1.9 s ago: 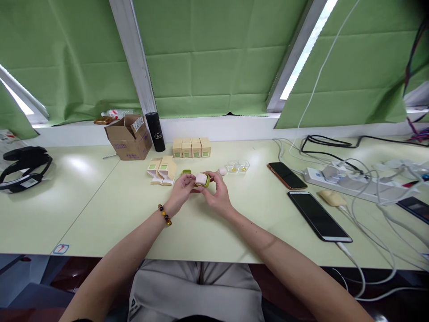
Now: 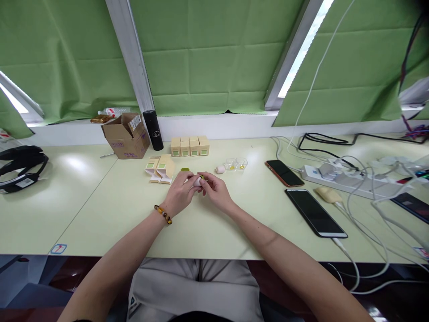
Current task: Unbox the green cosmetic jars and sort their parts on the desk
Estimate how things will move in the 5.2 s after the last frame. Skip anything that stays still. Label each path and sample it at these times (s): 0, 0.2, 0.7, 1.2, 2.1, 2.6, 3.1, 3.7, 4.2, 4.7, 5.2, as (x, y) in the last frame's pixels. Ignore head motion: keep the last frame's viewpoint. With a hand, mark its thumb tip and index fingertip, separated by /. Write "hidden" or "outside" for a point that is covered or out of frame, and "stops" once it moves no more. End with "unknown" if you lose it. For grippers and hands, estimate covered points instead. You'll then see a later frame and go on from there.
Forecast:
green jar shell: hidden hidden hidden (201, 181) (196, 188) stops
pale pink inner cup: (198, 182) (199, 182) (199, 183) (195, 181) (177, 165) (191, 166) (207, 162) (213, 165) stops
left hand: (198, 186)/(202, 176) (198, 186)/(204, 175) (197, 186)/(204, 177) (194, 183)/(198, 175) (175, 164)/(178, 162) (193, 170)/(191, 162) (208, 166)/(208, 162) (213, 169)/(213, 165) (213, 169)/(212, 169) stops
right hand: (200, 179)/(197, 175) (201, 180)/(196, 176) (201, 180)/(195, 178) (197, 187)/(197, 175) (203, 194)/(195, 186) (207, 194)/(196, 186) (206, 186)/(205, 181) (224, 174)/(218, 175) (223, 175)/(218, 166) (219, 176)/(218, 163) (217, 176)/(218, 162)

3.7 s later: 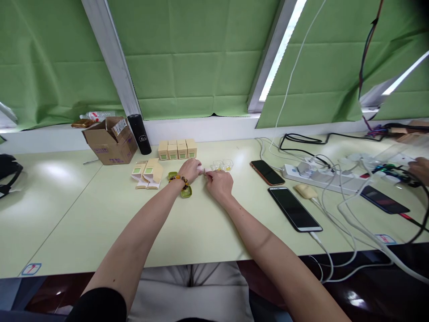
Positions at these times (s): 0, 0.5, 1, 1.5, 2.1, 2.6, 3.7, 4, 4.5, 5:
green jar shell: (186, 192) (186, 192) (186, 192) (186, 192) (186, 192) (186, 192) (186, 192) (187, 191) (188, 187) (188, 180)
left hand: (201, 172)/(201, 168) (201, 171)/(200, 172) (199, 171)/(198, 173) (198, 171)/(197, 173) (193, 177)/(192, 177) (192, 174)/(191, 176) (169, 181)/(171, 171) (173, 178)/(177, 168) (167, 178)/(169, 169) (179, 188)/(183, 173)
right hand: (211, 176)/(206, 177) (210, 177)/(206, 169) (206, 179)/(206, 166) (205, 178)/(205, 165) (204, 178)/(202, 177) (204, 179)/(202, 179) (200, 196)/(190, 181) (196, 198)/(188, 187) (193, 192)/(189, 183) (193, 179)/(189, 184)

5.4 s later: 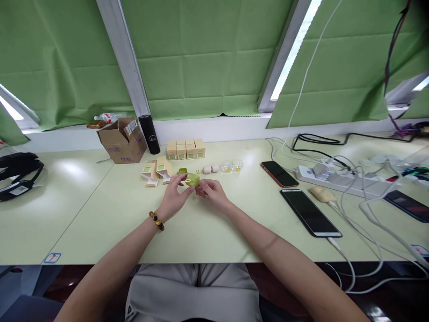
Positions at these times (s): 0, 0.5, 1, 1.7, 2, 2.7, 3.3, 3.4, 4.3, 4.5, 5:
green jar shell: (192, 181) (197, 186) (198, 183) (196, 185) (196, 186) (196, 184) (191, 183) (191, 184) (194, 187) stops
left hand: (193, 185)/(189, 174) (193, 181)/(196, 195) (192, 187)/(192, 180) (191, 186)/(191, 186) (192, 186)/(191, 187) (193, 186)/(191, 182) (194, 189)/(190, 177) (194, 189)/(190, 177) (192, 191)/(195, 183) (192, 191)/(194, 183) (193, 193)/(197, 180)
right hand: (198, 181)/(197, 189) (197, 190)/(194, 178) (194, 190)/(198, 178) (193, 192)/(196, 179) (192, 193)/(194, 180) (193, 191)/(193, 177) (198, 187)/(196, 179) (199, 185)/(196, 182) (197, 186)/(196, 190) stops

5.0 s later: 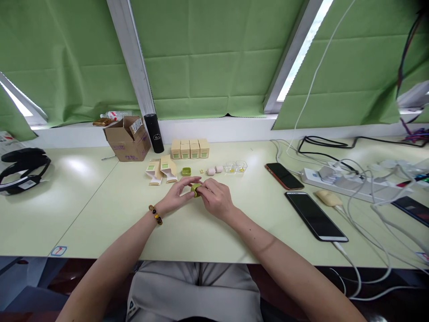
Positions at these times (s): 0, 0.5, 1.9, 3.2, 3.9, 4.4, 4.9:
green jar shell: (196, 189) (197, 189) (178, 174) (186, 188) (185, 173) (180, 164) (184, 168)
left hand: (197, 192)/(201, 179) (194, 193)/(202, 183) (184, 180)/(176, 170) (193, 197)/(185, 186) (184, 177)/(182, 177) (175, 165)/(178, 167) (181, 171)/(182, 176)
right hand: (202, 187)/(199, 192) (201, 188)/(200, 193) (207, 171)/(203, 174) (192, 172)/(191, 175) (209, 180)/(205, 177) stops

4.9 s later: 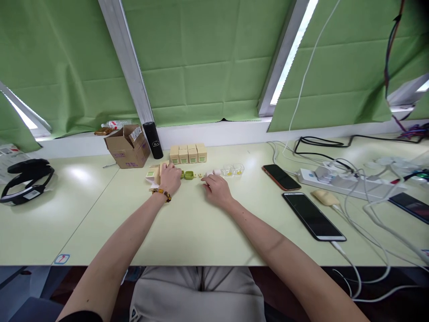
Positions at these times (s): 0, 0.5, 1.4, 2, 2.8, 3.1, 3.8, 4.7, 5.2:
small tan product box: (202, 156) (202, 156) (202, 156) (202, 156) (202, 156) (202, 156) (202, 155) (201, 156) (194, 191)
left hand: (180, 176)/(181, 181) (184, 176)/(185, 178) (191, 176)/(196, 177) (191, 173)/(195, 173) (178, 188)/(179, 190) (180, 193)/(182, 194) stops
right hand: (206, 184)/(202, 182) (209, 184)/(204, 184) (218, 176)/(215, 176) (217, 177)/(213, 177) (234, 165)/(232, 163) (245, 153)/(242, 151) (205, 161)/(203, 152) (205, 157)/(203, 151) (196, 195)/(197, 179)

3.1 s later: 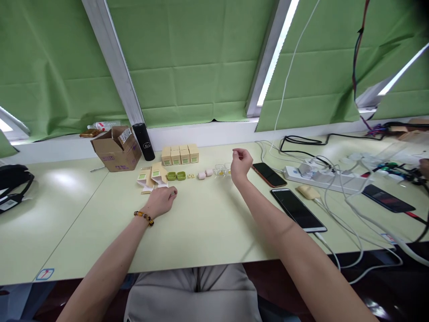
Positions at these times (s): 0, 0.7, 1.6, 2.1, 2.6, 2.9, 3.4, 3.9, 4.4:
small tan product box: (194, 156) (194, 156) (193, 157) (187, 192) (186, 191) (187, 191) (188, 190) stops
left hand: (173, 194)/(175, 196) (173, 195)/(175, 195) (173, 195)/(176, 195) (174, 195)/(176, 194) (184, 197)/(183, 182) (184, 196)/(183, 183) (182, 202)/(182, 184) (186, 199)/(183, 181) (186, 194)/(184, 183)
right hand: (235, 153)/(232, 151) (197, 161)/(195, 152) (197, 158)/(195, 152) (189, 196)/(190, 180) (192, 197)/(194, 184) (191, 196)/(193, 184) (200, 192)/(199, 184) (194, 198)/(192, 181) (191, 198)/(191, 177)

